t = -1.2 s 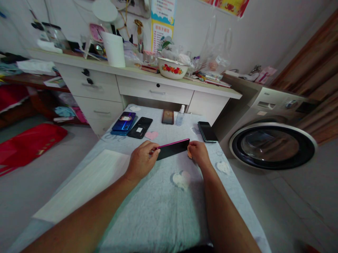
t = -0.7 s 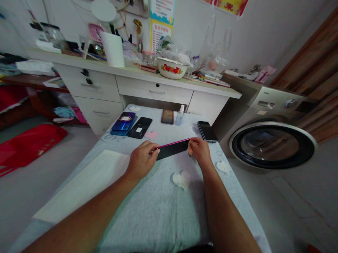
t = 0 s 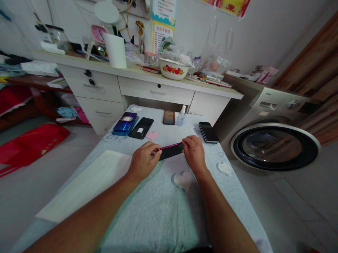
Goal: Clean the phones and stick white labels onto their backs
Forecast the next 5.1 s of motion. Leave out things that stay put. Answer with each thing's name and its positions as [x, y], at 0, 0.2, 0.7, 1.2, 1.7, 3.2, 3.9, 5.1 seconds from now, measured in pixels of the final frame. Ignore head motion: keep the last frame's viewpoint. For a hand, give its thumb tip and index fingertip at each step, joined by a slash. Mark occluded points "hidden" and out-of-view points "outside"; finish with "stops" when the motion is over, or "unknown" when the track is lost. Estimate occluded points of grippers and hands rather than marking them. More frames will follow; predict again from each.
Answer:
black phone with magenta edge: [173, 150] [172, 151] [169, 152] [175, 157] [179, 159] [176, 158] stops
small orange cleaning cloth: [184, 144] [180, 145] [183, 147] [186, 149] [190, 150] [185, 156] [180, 156] [170, 160]
left hand: [160, 151]/[162, 151] [160, 152]/[162, 152] [161, 154]/[163, 155] [164, 164]/[167, 164] [165, 170]/[167, 168] [165, 169]/[164, 151] [165, 169]/[164, 152] [166, 169]/[164, 154]
right hand: [186, 144]/[180, 142] [182, 145]/[176, 144] [172, 150]/[166, 149] [187, 141]/[183, 140] [190, 141]/[188, 142] [186, 155]/[183, 156] [181, 156]/[178, 157] [172, 161]/[168, 163]

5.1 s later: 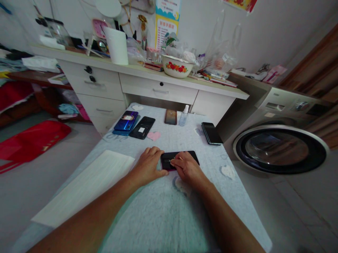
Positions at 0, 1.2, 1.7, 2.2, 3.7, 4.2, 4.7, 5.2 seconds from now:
small orange cleaning cloth: [172, 162] hidden hidden hidden hidden hidden [185, 159] [179, 159]
right hand: [174, 164]/[170, 166] [186, 152]/[184, 154] [175, 156]/[171, 156] [182, 153]/[180, 154] [191, 154]/[189, 158] [190, 155]/[187, 157] [186, 157]/[183, 159] [180, 159]/[177, 161]

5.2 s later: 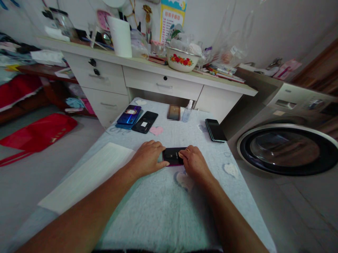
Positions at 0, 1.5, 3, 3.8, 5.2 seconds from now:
small orange cleaning cloth: [181, 155] [173, 154] [185, 152] [175, 156] hidden
left hand: [168, 164]/[166, 152] [163, 157]/[167, 151] [164, 157]/[167, 151] [170, 165]/[167, 152] [170, 165]/[167, 153]
right hand: [182, 155]/[179, 157] [174, 154]/[172, 156] [185, 151]/[183, 152] [177, 156]/[174, 157] [176, 151]/[173, 151]

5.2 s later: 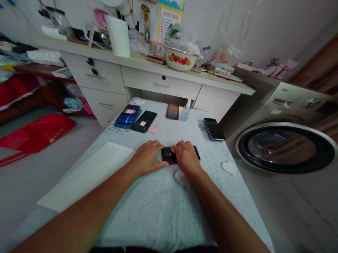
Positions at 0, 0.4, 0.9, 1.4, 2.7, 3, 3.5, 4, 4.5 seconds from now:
small orange cleaning cloth: hidden hidden hidden hidden hidden hidden hidden [175, 152] [184, 150]
right hand: [174, 150]/[171, 150] [176, 149]/[174, 151] [186, 146]/[184, 149] [180, 147]/[179, 150] [190, 145]/[190, 148] [193, 145]/[193, 148] [190, 146]/[188, 149] [178, 152]/[174, 153] [184, 148]/[182, 149]

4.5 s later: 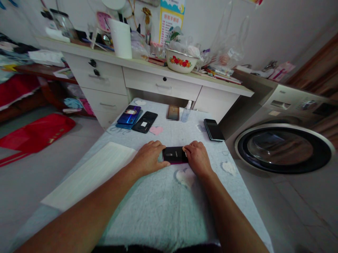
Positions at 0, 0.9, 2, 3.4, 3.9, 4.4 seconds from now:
small orange cleaning cloth: [185, 150] [196, 150] [198, 151] [187, 160] [174, 162] [181, 160]
right hand: [185, 148]/[183, 150] [198, 148]/[196, 149] [198, 149]/[197, 151] [188, 159]/[188, 162] [176, 162]/[174, 164] [181, 157]/[181, 161]

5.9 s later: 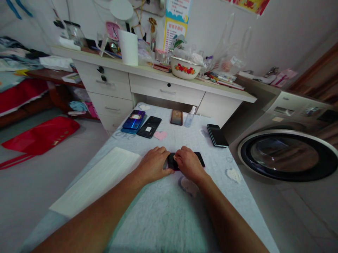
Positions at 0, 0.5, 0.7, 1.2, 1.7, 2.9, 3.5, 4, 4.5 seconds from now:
small orange cleaning cloth: [175, 157] [178, 161] [186, 158] [185, 159] [183, 154] [169, 158] [181, 159] [175, 154] [170, 157]
left hand: [173, 172]/[170, 161] [173, 171]/[171, 158] [173, 172]/[171, 157] [173, 172]/[171, 157] [172, 172]/[171, 156] [172, 171]/[166, 155] [172, 172]/[167, 154] [172, 172]/[167, 156] [172, 173]/[166, 158]
right hand: [176, 157]/[176, 160] [179, 160]/[179, 163] [186, 157]/[186, 159] [187, 159]/[187, 160] [185, 154]/[183, 155] [171, 157]/[167, 160] [182, 157]/[179, 160] [176, 152]/[173, 154] [173, 158]/[167, 160]

